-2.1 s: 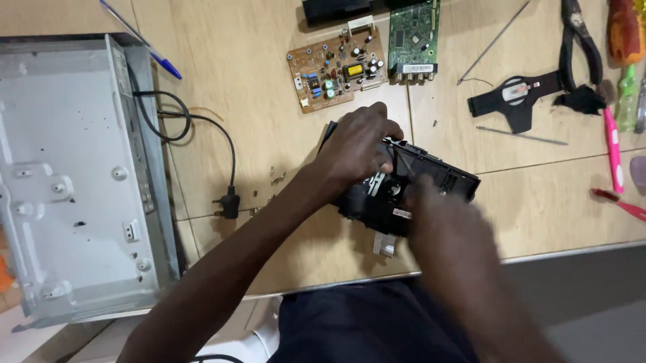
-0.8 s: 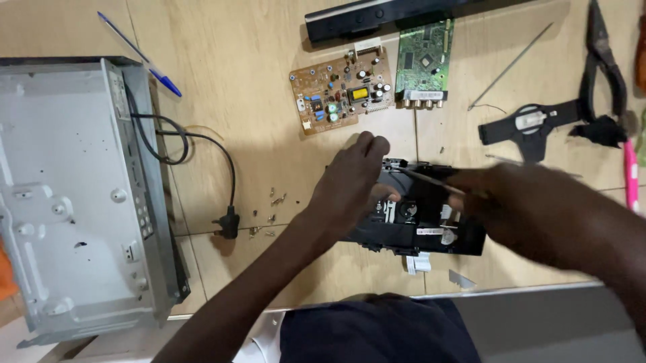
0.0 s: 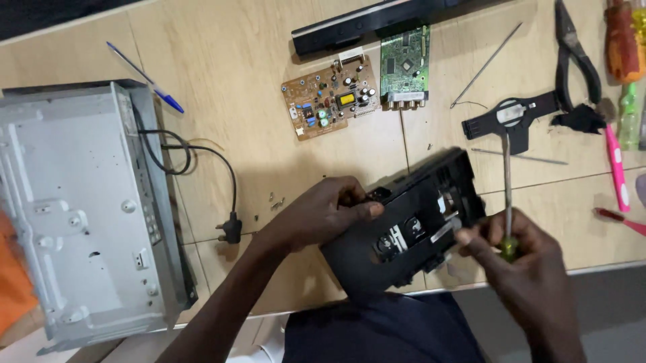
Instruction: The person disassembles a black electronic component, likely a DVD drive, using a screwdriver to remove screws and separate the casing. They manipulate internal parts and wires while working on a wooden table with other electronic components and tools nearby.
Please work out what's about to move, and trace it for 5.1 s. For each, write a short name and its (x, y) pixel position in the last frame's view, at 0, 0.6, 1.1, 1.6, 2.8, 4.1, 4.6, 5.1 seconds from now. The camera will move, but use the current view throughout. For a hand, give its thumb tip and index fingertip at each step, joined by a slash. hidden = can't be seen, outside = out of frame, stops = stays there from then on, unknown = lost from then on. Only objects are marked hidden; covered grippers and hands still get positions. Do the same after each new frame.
black DVD drive mechanism: (404, 227) (411, 246) (421, 246) (463, 257) (506, 286) (580, 296) (599, 293) (606, 300)
flathead screwdriver with translucent yellow-green handle: (509, 222) (425, 293) (435, 332) outside outside outside outside outside
left hand: (380, 209)/(360, 214) (361, 226)/(352, 247) (355, 247)/(351, 265) (360, 306)/(377, 295) (300, 310)/(370, 244) outside/(411, 356) outside/(440, 348) outside
right hand: (458, 237)/(495, 249) outside/(398, 282) (393, 333)/(415, 308) (405, 327)/outside outside (558, 327)/(610, 246) (571, 333)/(625, 257) (569, 338)/(601, 276)

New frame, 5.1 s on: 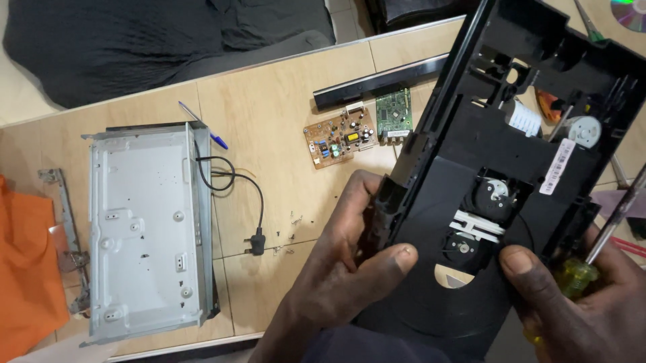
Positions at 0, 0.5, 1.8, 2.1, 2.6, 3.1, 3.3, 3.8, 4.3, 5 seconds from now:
black DVD drive mechanism: (497, 187) (503, 182) (458, 187) (455, 187) (433, 194) (425, 195) (421, 198) (435, 244) (433, 285) (432, 307)
flathead screwdriver with translucent yellow-green handle: (596, 247) (596, 246) (540, 230) (530, 220) (504, 209) (491, 212) (486, 214) (575, 204) (522, 191) (528, 218)
left hand: (412, 248)/(405, 210) (415, 248)/(409, 194) (424, 217)/(413, 174) (417, 211)/(405, 175) (414, 208)/(401, 173) (406, 215)/(398, 186) (401, 214)/(393, 196) (380, 243)/(390, 247) (377, 215)/(386, 156) (386, 216)/(419, 221)
right hand: (506, 248)/(525, 214) (510, 250)/(525, 219) (470, 240)/(486, 215) (475, 219)/(477, 209) (462, 213)/(464, 224) (445, 225)/(451, 227) (442, 226)/(443, 222) (551, 192)/(527, 168) (484, 182)/(459, 194) (493, 204)/(468, 218)

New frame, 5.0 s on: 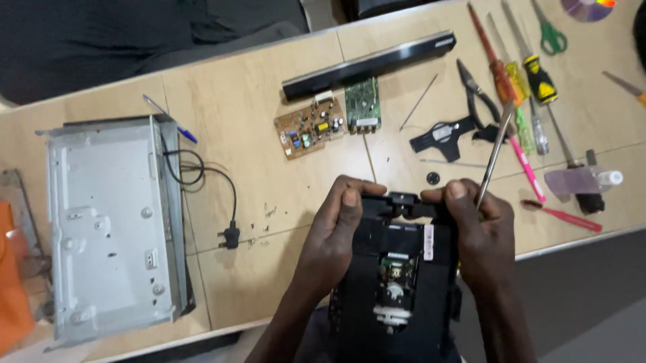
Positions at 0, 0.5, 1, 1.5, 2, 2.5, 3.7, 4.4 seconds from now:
black DVD drive mechanism: (396, 277) (394, 287) (396, 253) (385, 225) (396, 223) (398, 221) (403, 233) (406, 237)
flathead screwdriver with translucent yellow-green handle: (482, 190) (472, 201) (487, 180) (548, 254) (542, 239) (521, 222) (552, 243) (569, 258)
left hand: (349, 193)/(382, 196) (353, 203)/(378, 211) (339, 179)/(363, 177) (309, 165)/(331, 158) (338, 176)/(353, 190) (334, 183)/(357, 207) (342, 177)/(353, 219) (339, 180)/(349, 194)
right hand: (451, 178)/(430, 194) (450, 198)/(422, 211) (489, 181)/(442, 180) (524, 240)/(487, 229) (490, 228)/(470, 223) (487, 207)/(467, 226) (520, 235)/(485, 248) (523, 243)/(493, 240)

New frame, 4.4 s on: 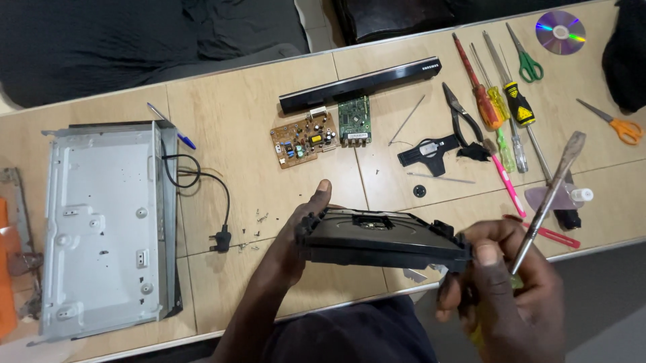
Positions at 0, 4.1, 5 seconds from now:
black DVD drive mechanism: (384, 238) (420, 255) (426, 250)
flathead screwdriver with translucent yellow-green handle: (522, 254) hidden (606, 327)
left hand: (324, 183)/(335, 200) (378, 320)/(342, 215) (386, 284)/(334, 195)
right hand: (482, 240)/(459, 240) (517, 299)/(498, 274) (485, 299)/(503, 270)

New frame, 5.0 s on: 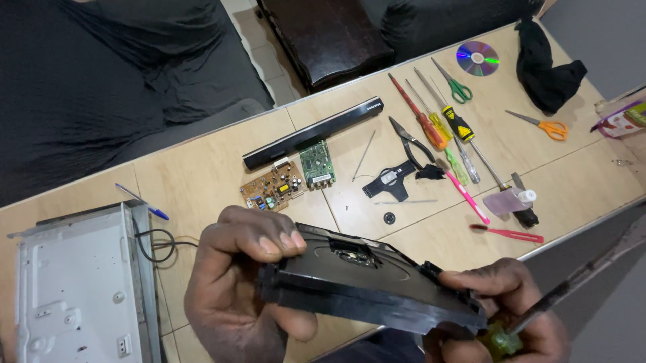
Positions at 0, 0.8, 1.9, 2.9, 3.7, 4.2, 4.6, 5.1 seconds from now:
black DVD drive mechanism: (365, 280) (356, 287) (345, 303) (303, 258) (298, 225) (328, 216) (321, 214) (334, 194)
flathead screwdriver with translucent yellow-green handle: (530, 315) (521, 300) (384, 258) (345, 289) (425, 232) (413, 242) (409, 245) (401, 250)
left hand: (309, 325)/(271, 253) (295, 272)/(284, 221) (333, 269)/(331, 247) (274, 320)/(298, 258) (256, 238)/(275, 211) (260, 231)/(285, 206) (285, 264)/(271, 204) (284, 263)/(294, 234)
right hand: (434, 311)/(445, 280) (502, 340)/(438, 288) (354, 313)/(365, 299) (326, 318)/(340, 303) (386, 263)/(399, 270) (366, 267)/(395, 228) (357, 270)/(377, 217) (354, 272)/(373, 217)

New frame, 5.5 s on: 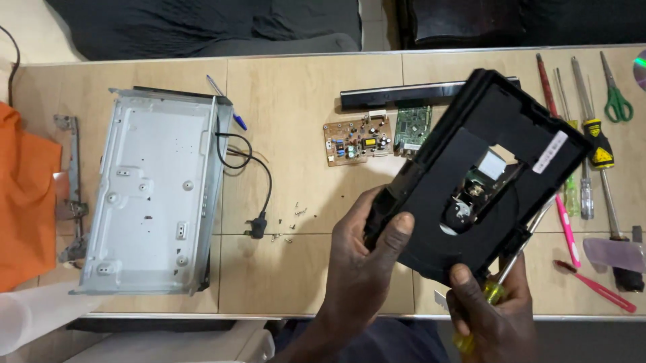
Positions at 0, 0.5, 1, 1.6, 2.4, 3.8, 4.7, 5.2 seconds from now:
black DVD drive mechanism: (480, 184) (489, 195) (462, 267) (442, 294) (418, 294) (467, 274) (447, 294) (445, 281)
flathead screwdriver with translucent yellow-green handle: (507, 269) (482, 285) (641, 349) (501, 279) (463, 263) (484, 213) (455, 234) (449, 235)
left hand: (407, 214)/(412, 193) (427, 227)/(422, 193) (412, 237)/(414, 222) (415, 265)/(422, 247) (411, 259)/(425, 242) (457, 230)/(448, 219) (423, 251)/(421, 246) (424, 265)/(408, 256)
right hand: (455, 268)/(480, 223) (454, 269)/(463, 240) (596, 297)/(579, 270) (442, 298)/(459, 261) (432, 265)/(423, 256) (464, 222)/(452, 230) (451, 249)/(422, 247) (448, 249)/(421, 249)

